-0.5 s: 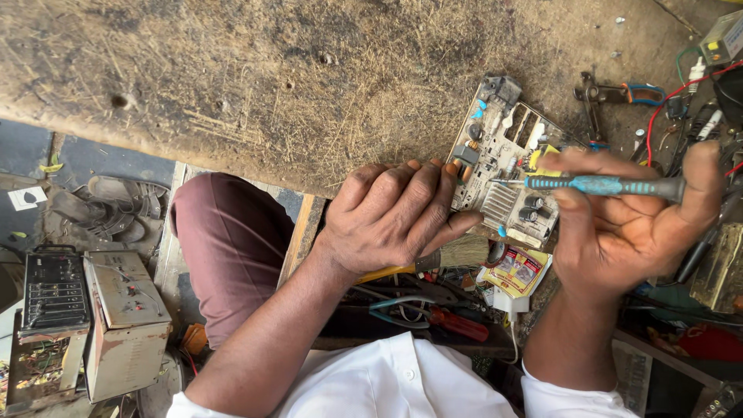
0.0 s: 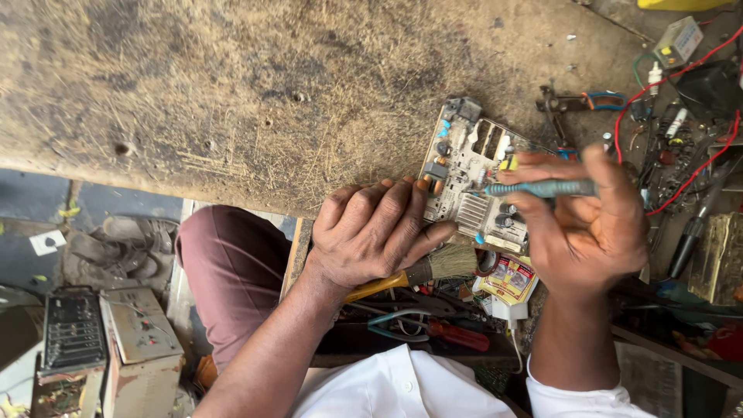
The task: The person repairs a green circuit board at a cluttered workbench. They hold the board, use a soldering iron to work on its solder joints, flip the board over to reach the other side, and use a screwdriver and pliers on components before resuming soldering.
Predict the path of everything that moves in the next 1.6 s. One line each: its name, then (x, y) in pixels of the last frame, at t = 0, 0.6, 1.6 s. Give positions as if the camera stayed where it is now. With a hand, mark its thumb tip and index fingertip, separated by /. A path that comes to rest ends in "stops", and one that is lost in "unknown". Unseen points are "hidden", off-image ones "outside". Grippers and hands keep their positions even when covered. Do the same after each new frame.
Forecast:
blue and grey precision screwdriver: (536, 188) (552, 224) (702, 153)
left hand: (448, 220)/(420, 183) (455, 237)/(427, 202) (449, 261)/(427, 235)
right hand: (515, 190)/(597, 147) (519, 209)/(606, 179) (576, 246)/(663, 193)

